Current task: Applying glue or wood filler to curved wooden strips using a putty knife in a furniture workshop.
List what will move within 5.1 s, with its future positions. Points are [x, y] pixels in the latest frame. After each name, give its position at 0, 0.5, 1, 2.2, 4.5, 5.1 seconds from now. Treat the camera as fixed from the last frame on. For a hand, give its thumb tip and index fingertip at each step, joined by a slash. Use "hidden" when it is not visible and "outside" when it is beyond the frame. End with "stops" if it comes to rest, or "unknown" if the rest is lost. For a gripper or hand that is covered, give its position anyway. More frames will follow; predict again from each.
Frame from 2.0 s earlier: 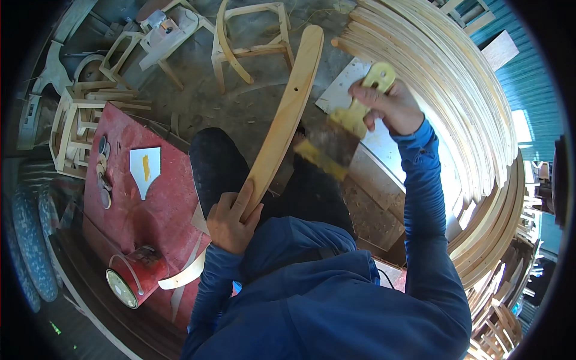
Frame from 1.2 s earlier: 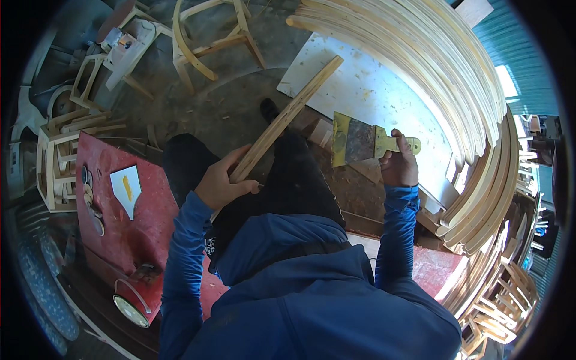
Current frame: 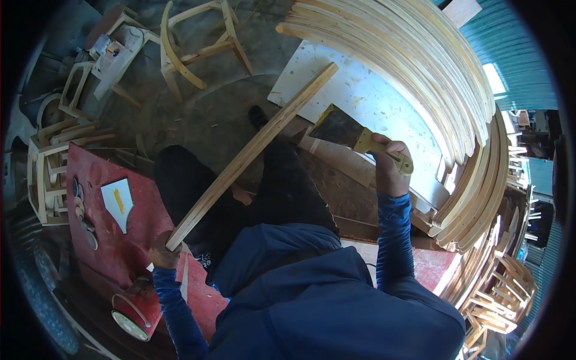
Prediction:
curved wooden strip: [248, 155] [247, 155] [249, 153] [245, 164] [321, 34] [288, 86]
putty knife with yellow handle: [362, 139] [345, 141] [336, 140] [351, 125] [402, 153] [389, 142]
left hand: [177, 242]/[173, 234] [178, 242]/[175, 235] [179, 243]/[175, 236] [185, 242]/[180, 233] [262, 133]/[254, 108] [232, 136]/[255, 137]
right hand: [380, 156]/[387, 148] [359, 160]/[364, 154] [350, 160]/[357, 152] [373, 144]/[377, 132] [417, 179]/[420, 170] [409, 166]/[411, 156]

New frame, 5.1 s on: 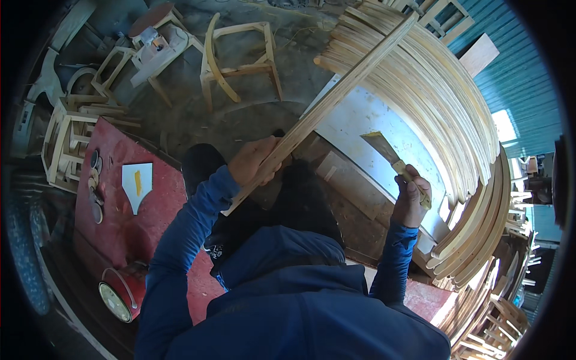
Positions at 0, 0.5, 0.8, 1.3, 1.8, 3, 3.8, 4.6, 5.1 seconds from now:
curved wooden strip: [322, 108] [178, 125] [121, 214] [128, 238] [130, 242] [125, 236] stops
putty knife with yellow handle: [398, 166] [379, 148] [310, 127] [180, 172] [156, 221] [165, 227] [153, 237] [180, 265] [179, 271]
left hand: [271, 139]/[287, 147] [171, 169]/[201, 171] [129, 232]/[149, 230] [133, 251]/[144, 242] [127, 250]/[133, 240] [128, 245]/[136, 236] [126, 242]/[134, 234] stops
right hand: [414, 186]/[416, 179] [397, 168]/[398, 158] [339, 140]/[337, 126] [200, 163]/[190, 152] [162, 213]/[150, 203] [170, 214]/[163, 207] [154, 226]/[148, 220] [200, 268]/[195, 273] [198, 274]/[192, 279]

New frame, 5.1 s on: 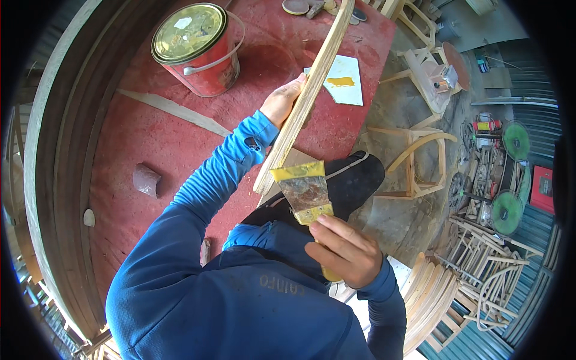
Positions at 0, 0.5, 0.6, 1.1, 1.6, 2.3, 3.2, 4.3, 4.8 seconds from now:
curved wooden strip: [315, 78] [316, 78] [316, 79] [315, 79] [312, 82] [315, 80] [291, 91] [291, 83] [290, 94]
putty knife with yellow handle: [312, 212] [312, 218] [325, 201] [323, 201] [320, 212] [327, 190] [341, 185] [349, 163] [347, 136]
left hand: [301, 74]/[311, 94] [302, 75]/[312, 95] [302, 76]/[312, 96] [301, 75]/[312, 93] [298, 70]/[314, 87] [300, 73]/[311, 94] [265, 106]/[276, 131] [251, 124]/[272, 138] [246, 141]/[257, 160]
right hand: [322, 248]/[317, 243] [323, 253]/[319, 247] [332, 243]/[327, 235] [331, 244]/[327, 237] [325, 247]/[322, 242] [332, 238]/[326, 230] [348, 222]/[346, 213] [359, 192]/[359, 182] [374, 142]/[378, 134]

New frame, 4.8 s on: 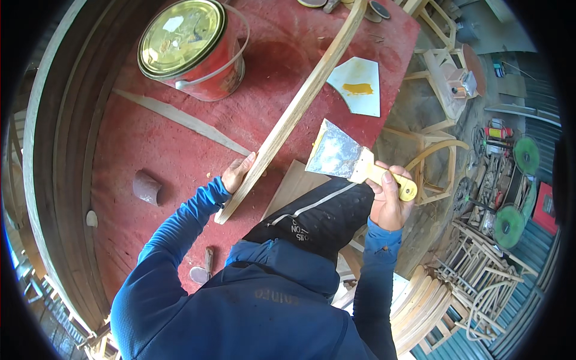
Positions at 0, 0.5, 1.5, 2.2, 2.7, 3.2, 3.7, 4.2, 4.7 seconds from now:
putty knife with yellow handle: [360, 165] [342, 150] [340, 137] [340, 114] [331, 112] [310, 136] [308, 141] [304, 143] [301, 151]
right hand: [389, 176]/[394, 166] [369, 157]/[374, 148] [366, 148]/[371, 140] [364, 120]/[371, 116] [343, 139]/[344, 130] [314, 172]/[307, 157] [310, 177]/[303, 163] [307, 178]/[300, 167] [306, 184]/[299, 170]

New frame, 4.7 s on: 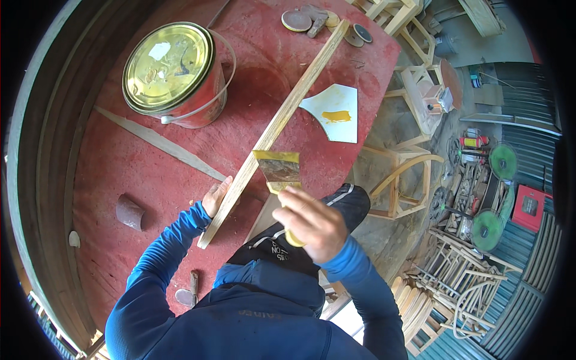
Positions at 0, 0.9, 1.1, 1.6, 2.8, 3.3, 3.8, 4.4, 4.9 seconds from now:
curved wooden strip: [276, 125] [278, 119] [278, 118] [279, 121] [265, 119] [263, 119] [293, 147] [321, 162] [312, 169]
putty knife with yellow handle: [284, 186] [281, 176] [285, 183] [277, 194] [331, 192] [374, 210] [387, 223] [394, 229] [393, 232]
left hand: [226, 177]/[236, 200] [225, 176]/[235, 200] [224, 176]/[235, 200] [226, 176]/[236, 199] [223, 170]/[234, 194] [259, 152]/[281, 153] [287, 158]/[314, 157] [310, 148]/[333, 163] [309, 155]/[324, 170]
right hand: [289, 216]/[283, 205] [282, 212]/[277, 199] [293, 217]/[286, 204] [291, 220]/[285, 210] [348, 214]/[353, 205] [395, 233]/[399, 222] [403, 248]/[408, 236] [408, 256]/[413, 244] [409, 258]/[413, 247]

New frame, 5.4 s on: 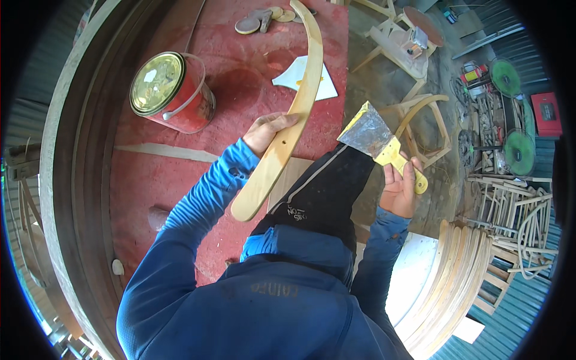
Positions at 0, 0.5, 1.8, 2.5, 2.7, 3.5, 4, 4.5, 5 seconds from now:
curved wooden strip: [305, 97] [311, 91] [333, 97] [339, 94] [349, 89] [294, 83] [282, 102] [279, 106] [277, 101]
putty knife with yellow handle: [387, 150] [382, 154] [351, 215] [371, 201] [393, 186] [449, 196] [420, 156] [347, 145] [340, 146]
left hand: [295, 117]/[299, 124] [302, 107]/[302, 111] [340, 128]/[323, 120] [341, 113]/[329, 106] [329, 136]/[338, 150] [265, 160]/[286, 168] [251, 168]/[270, 175] [249, 168]/[270, 178] [246, 167]/[265, 177]
right hand: [413, 167]/[415, 158] [382, 173]/[385, 163] [336, 211]/[349, 192] [348, 196]/[370, 176] [362, 183]/[386, 162] [443, 178]/[445, 162] [476, 160]/[444, 143] [398, 161]/[376, 147] [369, 152]/[368, 141]

